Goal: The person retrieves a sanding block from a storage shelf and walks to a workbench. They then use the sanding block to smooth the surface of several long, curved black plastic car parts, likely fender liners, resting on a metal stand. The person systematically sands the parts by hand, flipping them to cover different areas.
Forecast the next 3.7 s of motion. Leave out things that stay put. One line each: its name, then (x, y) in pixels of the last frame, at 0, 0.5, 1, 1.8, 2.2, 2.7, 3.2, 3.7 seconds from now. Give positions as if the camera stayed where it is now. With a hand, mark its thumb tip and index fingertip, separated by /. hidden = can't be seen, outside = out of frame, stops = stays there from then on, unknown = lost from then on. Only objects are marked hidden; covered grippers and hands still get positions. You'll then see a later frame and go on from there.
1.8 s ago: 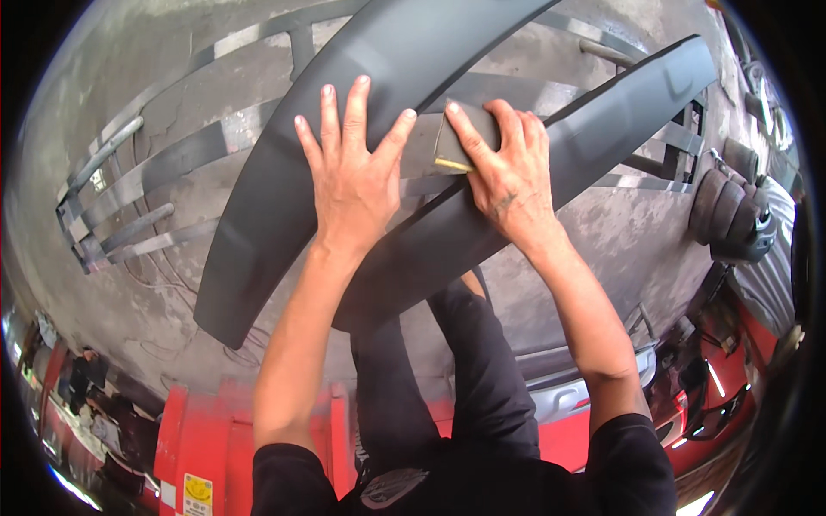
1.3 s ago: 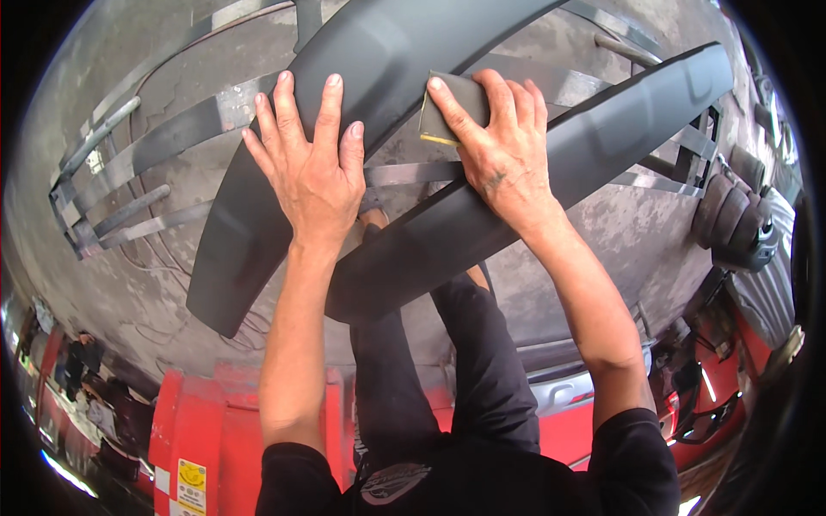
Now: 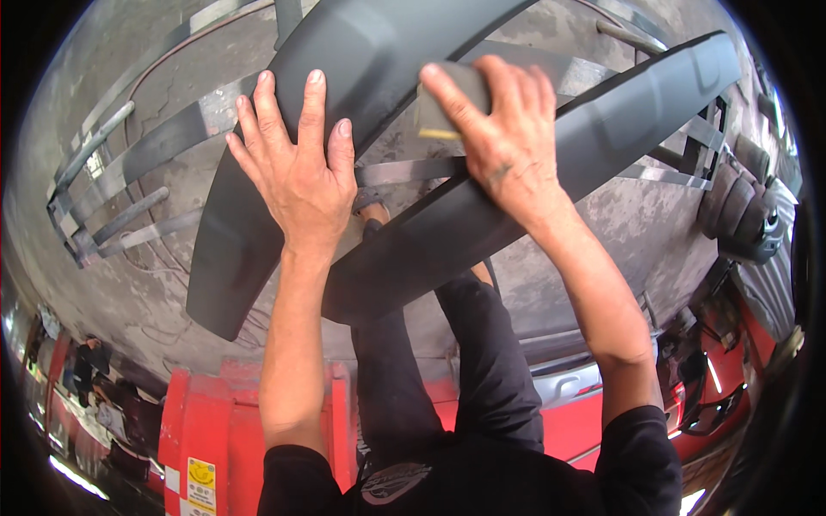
grey and yellow sanding block: (452, 103) (461, 100) (490, 79) (379, 71) (375, 70) (395, 81) (409, 35) (416, 98)
right hand: (469, 122)/(426, 76) (476, 123)/(437, 74) (498, 105)/(460, 51) (411, 85)/(347, 53) (406, 84)/(348, 53) (425, 87)/(359, 52) (446, 55)/(374, 5) (438, 121)/(388, 67)

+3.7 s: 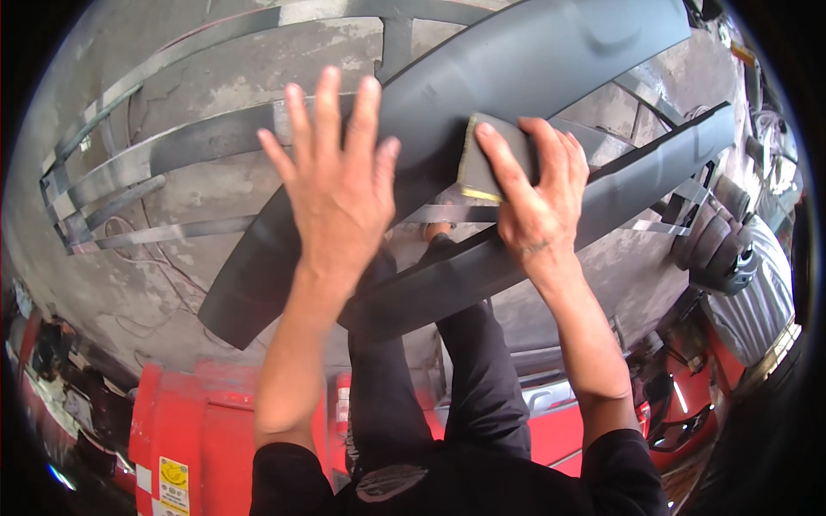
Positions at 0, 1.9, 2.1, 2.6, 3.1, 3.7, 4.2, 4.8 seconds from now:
grey and yellow sanding block: (493, 160) (607, 199) (602, 201) (618, 201) (612, 199) (612, 192) (629, 208) (584, 213)
left hand: (380, 139)/(360, 80) (517, 231)/(540, 193) (516, 230)/(538, 193) (518, 230)/(539, 193) (515, 229)/(538, 193) (516, 228)/(537, 192) (519, 229)/(538, 190) (516, 221)/(534, 187)
right hand: (502, 180)/(481, 130) (596, 211)/(608, 183) (595, 211)/(607, 183) (614, 212)/(629, 183) (608, 209)/(619, 181) (613, 200)/(621, 173) (622, 219)/(634, 191) (571, 227)/(579, 197)

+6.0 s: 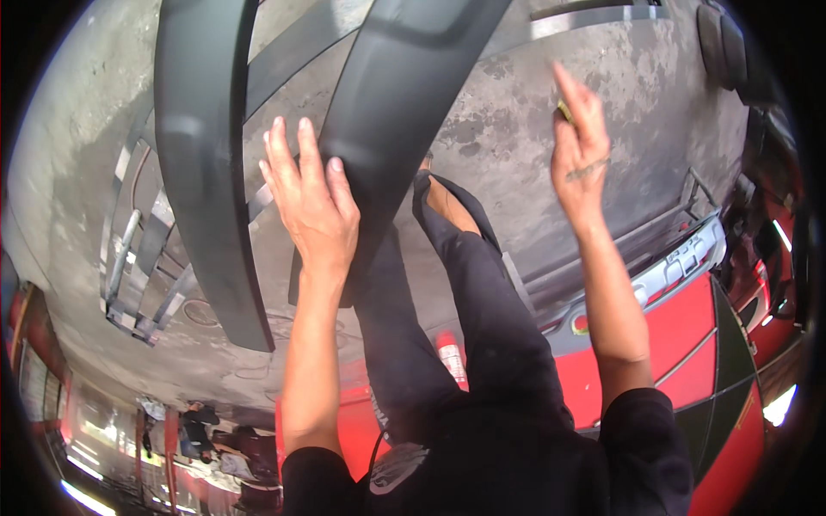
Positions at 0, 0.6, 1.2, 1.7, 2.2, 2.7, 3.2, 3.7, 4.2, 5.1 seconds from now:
grey and yellow sanding block: (564, 111) (473, 255) (446, 263) (466, 267) (526, 227) (590, 70) outside outside outside (625, 22)
left hand: (334, 160)/(308, 118) (402, 298)/(412, 270) (348, 195)/(358, 152) (343, 336)/(354, 309) (416, 176)/(404, 120) outside (438, 28)/outside (446, 26)/outside (446, 29)/outside (556, 10)/outside
right hand: (562, 122)/(549, 69) (473, 269)/(471, 240) (447, 279)/(445, 251) (468, 288)/(466, 257) (525, 247)/(526, 206) (594, 89)/(577, 31) outside outside outside (624, 44)/outside

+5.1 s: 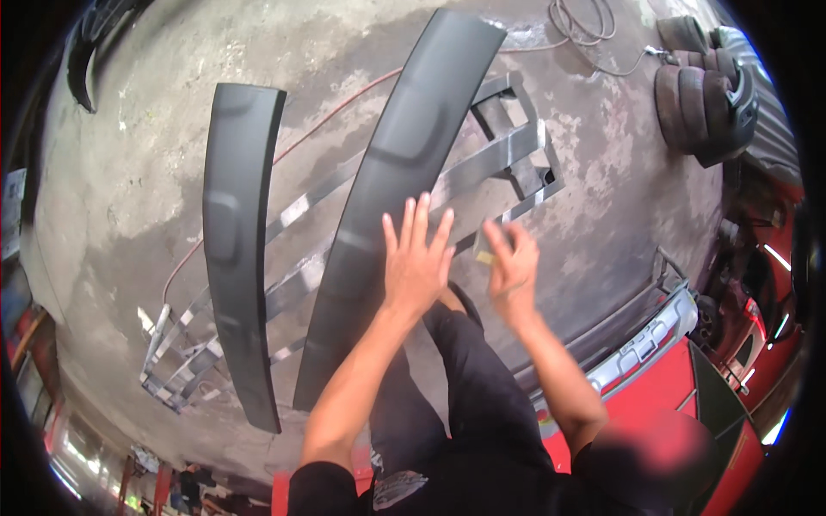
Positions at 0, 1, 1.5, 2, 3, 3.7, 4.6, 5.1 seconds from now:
grey and yellow sanding block: (490, 245) (431, 113) (436, 108) (426, 118) (465, 49) (457, 68) (462, 57) (460, 68)
left hand: (440, 246)/(432, 205) (412, 233)/(380, 193) unknown
right hand: (493, 259)/(481, 224) (454, 128)/(418, 100) (449, 119)/(414, 93) (445, 124)/(414, 100) (472, 72)/(443, 45) (468, 74)/(447, 45) (465, 86)/(439, 54) (468, 86)/(440, 58)

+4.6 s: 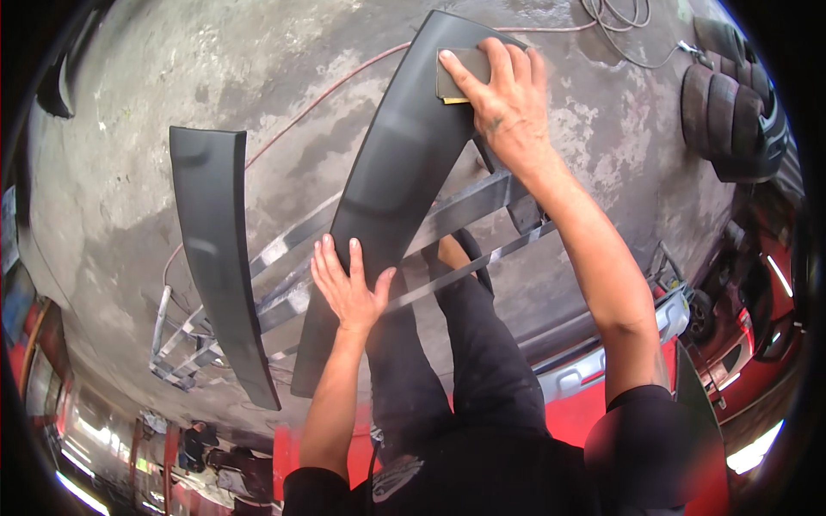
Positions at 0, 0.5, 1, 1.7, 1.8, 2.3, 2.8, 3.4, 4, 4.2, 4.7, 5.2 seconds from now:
grey and yellow sanding block: (461, 75) (457, 89) (467, 62) (431, 210) (402, 230) (391, 253) (370, 233) (319, 236) (267, 224) (234, 212) (231, 200) (228, 211)
long curved black plastic car panel: (219, 277) (219, 277) (219, 277) (219, 277) (219, 277) (211, 268) (221, 281) (255, 270) stops
left hand: (392, 267)/(354, 236) (392, 267)/(355, 237) (394, 267)/(355, 237) (382, 208)/(341, 173) (347, 158)/(299, 126) (242, 120)/(193, 102) (259, 131)/(219, 110) (247, 266)/(211, 267) (259, 262)/(228, 249) (233, 280)/(209, 274) stops
right hand: (462, 109)/(430, 74) (466, 110)/(432, 77) (485, 84)/(449, 49) (443, 222)/(404, 184) (424, 245)/(383, 212) (410, 265)/(368, 236) (387, 248)/(346, 216) (350, 242)/(291, 227) (294, 222)/(240, 225) (255, 208)/(216, 216) (248, 190)/(211, 209) (247, 194)/(204, 214)

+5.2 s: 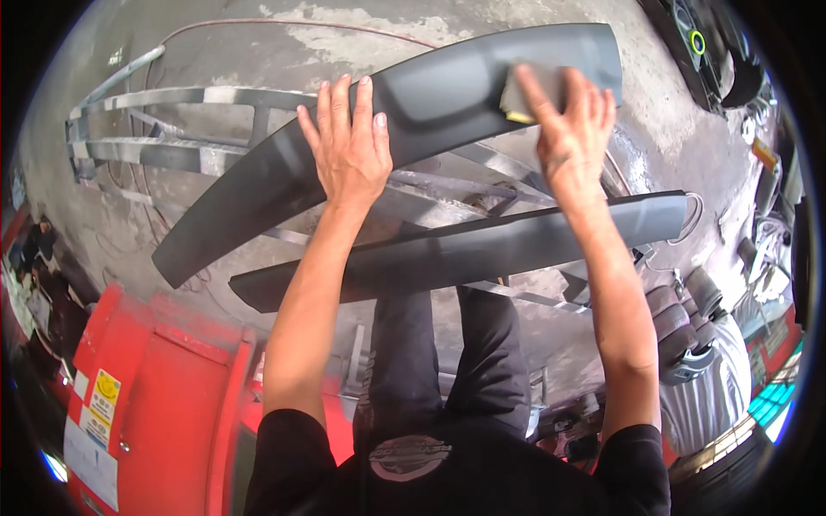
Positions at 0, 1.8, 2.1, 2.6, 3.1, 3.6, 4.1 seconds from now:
grey and yellow sanding block: (530, 94) (441, 104) (438, 104) (515, 113) (573, 95) (563, 72) (570, 52)
right hand: (556, 113)/(522, 65) (459, 117)/(418, 86) (458, 117)/(417, 86) (529, 133)/(501, 87) (588, 115)/(583, 70) (576, 92)/(572, 51) (567, 76)/(564, 35)

